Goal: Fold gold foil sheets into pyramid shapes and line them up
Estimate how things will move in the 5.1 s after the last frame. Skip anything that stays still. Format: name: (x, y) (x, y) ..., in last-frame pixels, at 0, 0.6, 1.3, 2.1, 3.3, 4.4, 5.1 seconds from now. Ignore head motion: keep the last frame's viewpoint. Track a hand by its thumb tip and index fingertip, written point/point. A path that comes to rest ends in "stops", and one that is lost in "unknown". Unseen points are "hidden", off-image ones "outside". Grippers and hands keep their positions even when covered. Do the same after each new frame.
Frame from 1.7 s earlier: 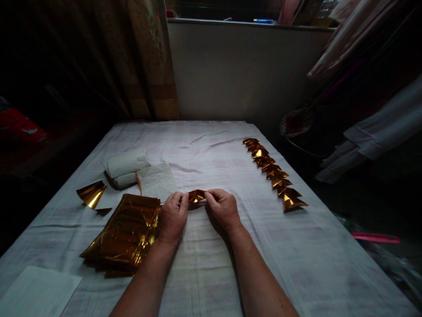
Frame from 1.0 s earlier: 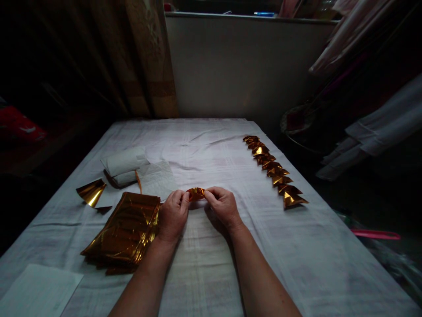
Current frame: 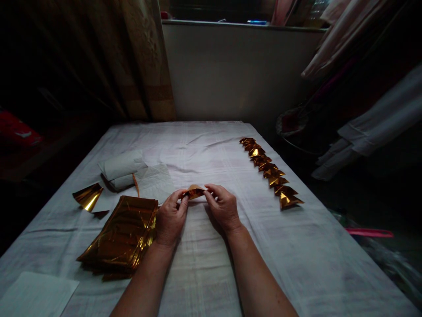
folded gold foil pyramid: (194, 192) (194, 194) (198, 193) (293, 211) (296, 213) (300, 217) (300, 217)
left hand: (185, 197)/(186, 192) (187, 198)/(188, 195) (190, 198)/(188, 192) (187, 198)/(190, 197) (187, 199)/(190, 197) (181, 201)/(182, 195) (147, 231)/(134, 221)
right hand: (206, 192)/(202, 187) (206, 192)/(201, 192) (210, 192)/(206, 192) (313, 215)/(307, 209) (312, 218)/(311, 208) (258, 218)/(248, 213) (254, 220)/(245, 217)

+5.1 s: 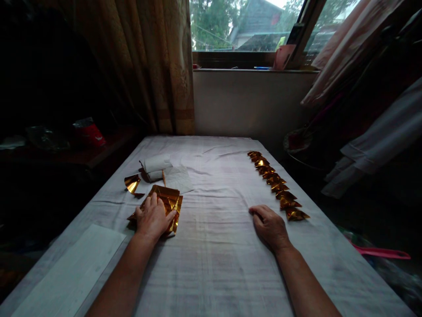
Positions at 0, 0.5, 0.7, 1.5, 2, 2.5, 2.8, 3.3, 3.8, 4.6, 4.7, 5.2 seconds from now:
gold foil sheet with white back: (165, 204) (163, 204) (164, 206) (198, 206) (219, 212) (220, 214) (219, 212) (219, 219) (217, 215) (212, 213) stops
left hand: (172, 209)/(162, 202) (169, 211)/(167, 213) (166, 208)/(166, 216) (185, 206)/(191, 210) (213, 204)/(214, 208) (218, 235)/(217, 210) (222, 239)/(220, 216) (213, 235)/(220, 232) (207, 224)/(209, 208) (222, 246)/(223, 222) stops
right hand: (255, 213)/(249, 212) (256, 214)/(249, 212) (256, 214)/(249, 212) (255, 211)/(250, 203) (230, 220)/(225, 217) (234, 214)/(233, 203) (229, 227)/(226, 212) (233, 230)/(227, 230) (227, 216)/(225, 219) stops

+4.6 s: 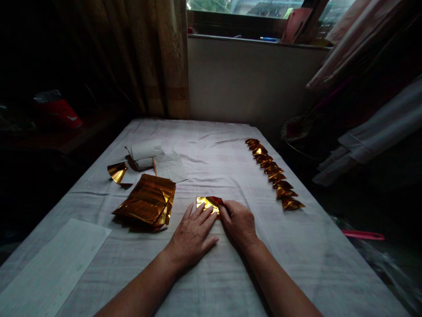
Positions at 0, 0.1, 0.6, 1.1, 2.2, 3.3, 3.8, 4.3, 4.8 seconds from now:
left hand: (218, 239)/(219, 214) (217, 239)/(218, 215) (217, 239)/(218, 214) (217, 237)/(218, 215) (217, 237)/(218, 215) (198, 239)/(203, 221) (197, 230)/(202, 216) stops
right hand: (222, 206)/(221, 210) (222, 205)/(220, 209) (222, 205)/(220, 209) (223, 207)/(223, 195) (228, 213)/(227, 198) (228, 213)/(227, 199) (228, 213)/(227, 199) (207, 224)/(204, 205) (218, 227)/(217, 206)

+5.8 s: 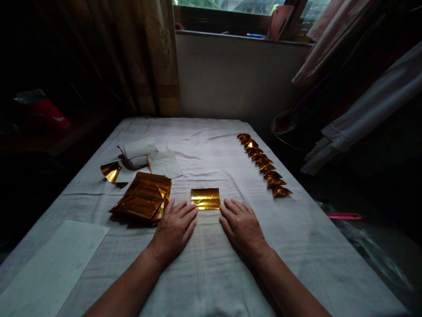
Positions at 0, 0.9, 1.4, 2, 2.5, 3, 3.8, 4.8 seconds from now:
gold foil sheet with white back: (205, 199) (203, 195) (195, 198) (193, 205) (198, 204) (196, 205) (196, 203) (196, 200)
left hand: (193, 221)/(199, 211) (189, 216)/(192, 202) (189, 214)/(180, 190) (183, 207)/(176, 189) (189, 212)/(186, 193) (191, 218)/(190, 219) (186, 212)/(188, 210) (203, 230)/(204, 213)
right hand: (222, 216)/(219, 206) (194, 210)/(196, 203) (207, 192)/(207, 192) (215, 208)/(208, 196) (211, 206)/(209, 205) (207, 212)/(206, 213) (209, 203)/(213, 207) (210, 202)/(212, 204)

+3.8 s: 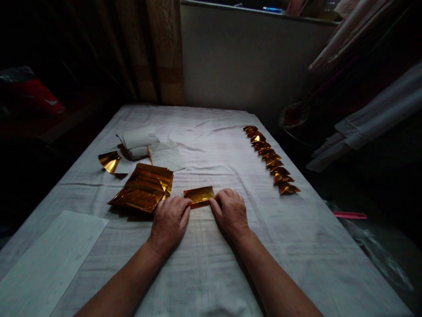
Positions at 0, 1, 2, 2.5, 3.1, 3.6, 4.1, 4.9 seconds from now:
gold foil sheet with white back: (198, 197) (199, 194) (199, 195) (198, 194) (199, 194) (199, 194) (201, 192) (208, 187)
left hand: (188, 207)/(190, 204) (205, 225)/(207, 208) (195, 220)/(197, 209) (194, 214)/(197, 207) (197, 214)/(198, 205) (196, 214)/(198, 203) (199, 212)/(198, 201) (211, 205)/(207, 196)
right hand: (212, 198)/(216, 202) (213, 197)/(215, 199) (215, 196)/(214, 196) (215, 196)/(214, 195) (220, 194)/(214, 186) (216, 195)/(211, 185) (217, 193)/(210, 191) (217, 205)/(205, 199)

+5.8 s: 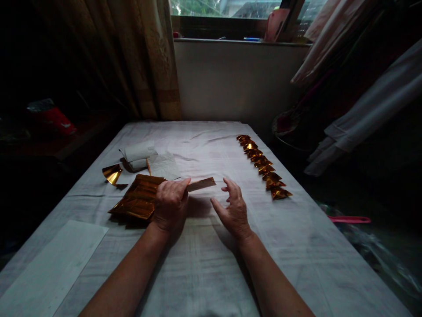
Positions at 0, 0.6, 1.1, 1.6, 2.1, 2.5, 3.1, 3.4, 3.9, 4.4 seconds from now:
gold foil sheet with white back: (198, 185) (201, 206) (203, 211) (199, 212) (199, 207) stops
left hand: (184, 188)/(190, 180) (189, 213)/(196, 204) (193, 219)/(199, 216) (193, 224)/(196, 219) (190, 216)/(187, 218) (188, 213)/(189, 205) (193, 215)/(190, 216) (193, 215)/(190, 215) (194, 215)/(190, 215) (189, 214)/(185, 212)
right hand: (215, 198)/(223, 179) (216, 209)/(205, 206) (215, 219)/(207, 216) (215, 222)/(206, 214) (214, 213)/(212, 216) (212, 211)/(214, 215) (208, 211)/(212, 203) (201, 211)/(209, 195) (214, 209)/(219, 195) (213, 209)/(217, 195)

